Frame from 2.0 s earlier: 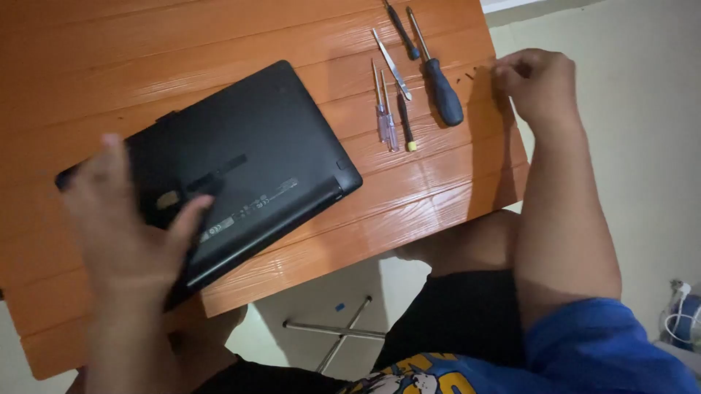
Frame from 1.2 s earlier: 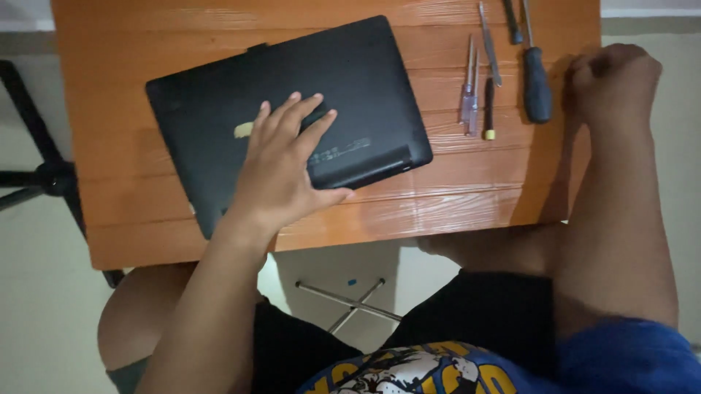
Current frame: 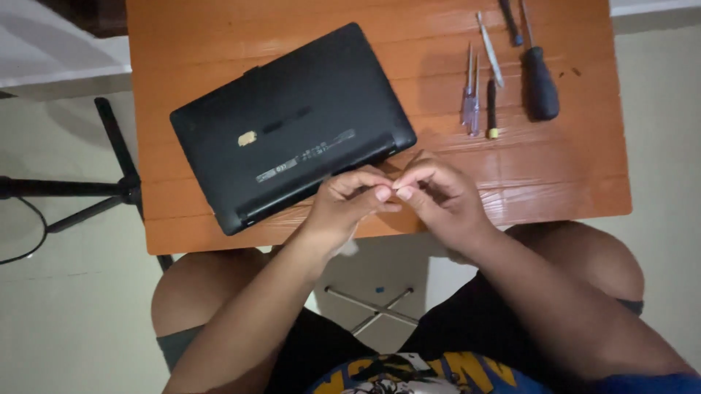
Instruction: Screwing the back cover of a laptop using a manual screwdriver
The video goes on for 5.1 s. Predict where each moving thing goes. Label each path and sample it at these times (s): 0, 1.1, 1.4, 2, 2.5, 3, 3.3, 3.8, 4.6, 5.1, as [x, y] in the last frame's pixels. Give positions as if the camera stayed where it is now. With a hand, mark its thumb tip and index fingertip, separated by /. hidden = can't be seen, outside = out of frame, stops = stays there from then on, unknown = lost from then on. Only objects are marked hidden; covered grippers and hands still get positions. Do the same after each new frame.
tiny screw: [393, 189] [390, 197] [392, 196] [434, 124] [406, 143] [403, 142] [401, 141] [404, 140] stops
left hand: [389, 191]/[391, 186] [391, 203]/[388, 200] [391, 204]/[391, 197] [372, 181]/[359, 139] [371, 194]/[355, 138] [369, 194]/[354, 136] [370, 195]/[354, 137] [374, 196]/[355, 136] stops
right hand: [397, 189]/[395, 186] [392, 196]/[391, 189] [396, 196]/[392, 197] [438, 125]/[439, 124] [408, 144]/[409, 138] [407, 145]/[405, 141] [407, 142]/[405, 136] [410, 143]/[407, 136] [529, 93]/[522, 90] [499, 116]/[492, 123]

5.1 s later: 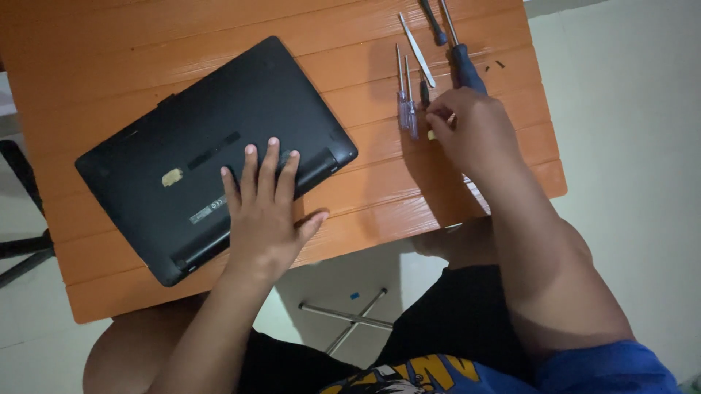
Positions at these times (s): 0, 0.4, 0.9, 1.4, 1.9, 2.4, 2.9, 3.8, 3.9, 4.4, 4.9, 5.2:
small black screwdriver with yellow cap: [426, 101] [427, 105] [409, 122] [332, 211] [328, 209] [326, 205] [393, 140] [384, 146] stops
left hand: [328, 212]/[294, 156] [328, 213]/[295, 156] [318, 200]/[296, 162] [325, 203]/[321, 189] [324, 208]/[311, 171] [304, 193]/[277, 168] [299, 195]/[283, 180] stops
right hand: [435, 116]/[430, 124] [434, 125]/[437, 114] [413, 147]/[408, 134] [348, 229]/[345, 231] [339, 235]/[344, 231] [343, 234]/[337, 224] [401, 130]/[405, 133] [386, 143]/[385, 142] stops

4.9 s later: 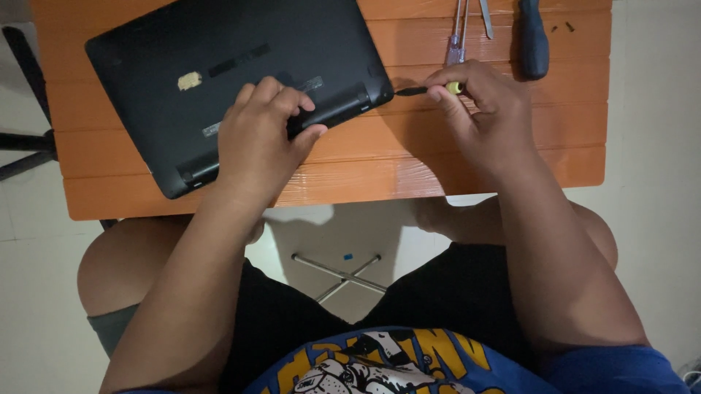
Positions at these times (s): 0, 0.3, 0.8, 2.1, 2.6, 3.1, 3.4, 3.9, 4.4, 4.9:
small black screwdriver with yellow cap: [428, 90] [427, 89] [427, 90] [426, 91] [424, 91] [410, 95] stops
left hand: [321, 129]/[306, 109] [322, 131]/[307, 110] [322, 130]/[307, 109] [321, 130]/[308, 109] [321, 130]/[308, 109] [304, 110]/[314, 102] [401, 94]/[413, 80] [419, 91]/[429, 89] [418, 103]/[430, 96] [422, 101]/[431, 96]
right hand: [432, 86]/[430, 85] [432, 86]/[431, 88] [430, 86]/[430, 89] [429, 87]/[429, 88] [427, 88]/[425, 88] [402, 98]/[414, 93] [396, 92]/[408, 86] [407, 85]/[435, 101] [410, 96]/[419, 101] [406, 94]/[434, 99]

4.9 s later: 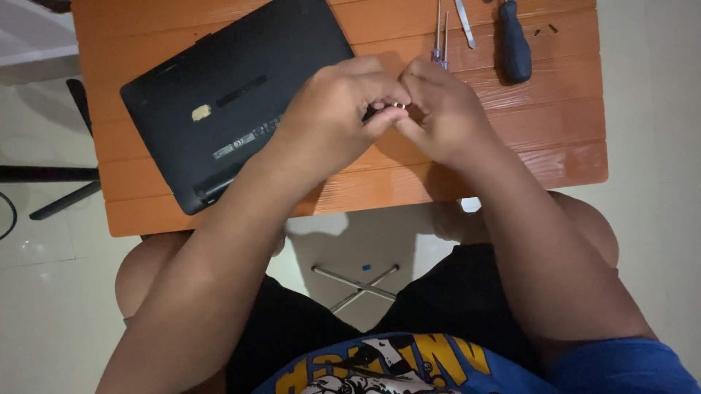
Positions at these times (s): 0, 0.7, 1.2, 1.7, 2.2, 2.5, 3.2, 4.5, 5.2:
small black screwdriver with yellow cap: [392, 107] [391, 105] [392, 105] [392, 101] [391, 101] [410, 83] [473, 79] [463, 95] [463, 95]
left hand: [396, 114]/[404, 109] [394, 110]/[406, 105] [394, 112]/[409, 98] [395, 108]/[412, 95] [391, 108]/[410, 95] [380, 107]/[387, 50] [173, 151]/[135, 141] [267, 166]/[285, 159] [170, 154]/[136, 162]
right hand: [387, 109]/[413, 111] [387, 103]/[411, 109] [388, 105]/[405, 107] [388, 102]/[413, 109] [384, 104]/[413, 110] [398, 83]/[400, 89] [477, 82]/[476, 80] [390, 76]/[381, 63] [382, 92]/[375, 67]

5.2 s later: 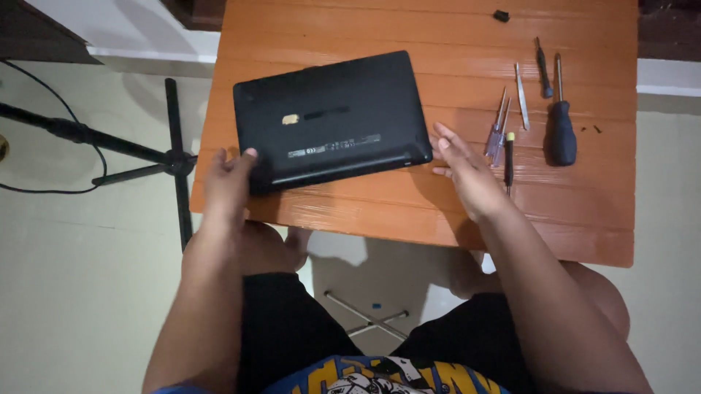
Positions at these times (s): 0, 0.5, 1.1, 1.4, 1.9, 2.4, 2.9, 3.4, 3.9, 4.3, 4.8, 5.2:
black laptop: [331, 120] [322, 107] [353, 207] [382, 228] [431, 118] [424, 123] [364, 125] [353, 126] [353, 128] [354, 132] [359, 132] [364, 134]
left hand: [255, 153]/[221, 154] [256, 146]/[238, 119] [220, 136]/[232, 126] [303, 107]/[318, 118] [255, 177]/[340, 149] [325, 164]/[325, 153] [269, 155]/[281, 137] [300, 142]/[274, 137] [298, 143]/[270, 144] [302, 148]/[266, 138] [321, 177]/[259, 136] [328, 208]/[301, 158]
right hand: [443, 143]/[438, 123] [431, 147]/[434, 122] [541, 135]/[422, 142] [425, 212]/[413, 206] [469, 167]/[461, 136] [518, 146]/[454, 139] [509, 117]/[477, 93] [448, 140]/[456, 119] [431, 148]/[451, 127] [431, 146]/[450, 121] [435, 148]/[444, 127] [447, 139]/[453, 127]

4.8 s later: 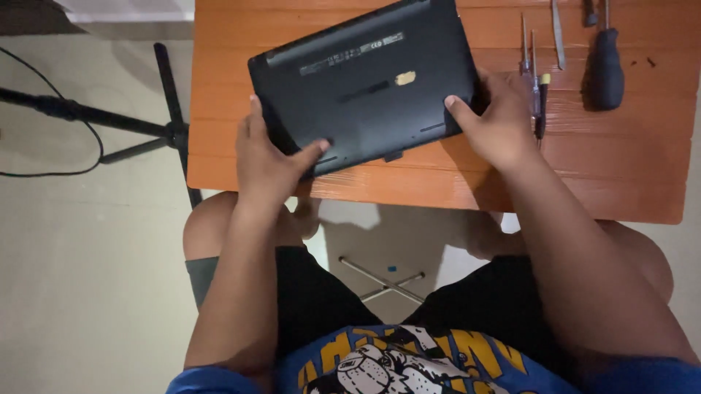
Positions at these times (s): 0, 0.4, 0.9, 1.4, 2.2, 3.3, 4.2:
black laptop: [364, 85] [366, 86] [371, 87] [373, 86] [381, 80] [389, 72] [393, 61]
left hand: [324, 142]/[252, 98] [335, 175]/[301, 120] [349, 171]/[337, 125] [355, 161]/[352, 144] [360, 155]/[361, 144] [357, 145]/[362, 133] [345, 137]/[357, 120]
right hand: [453, 99]/[463, 72] [468, 87]/[475, 71] [491, 81]/[480, 73] [514, 80]/[526, 64] [460, 155]/[393, 147] [407, 186]/[410, 139] [412, 170]/[420, 118]

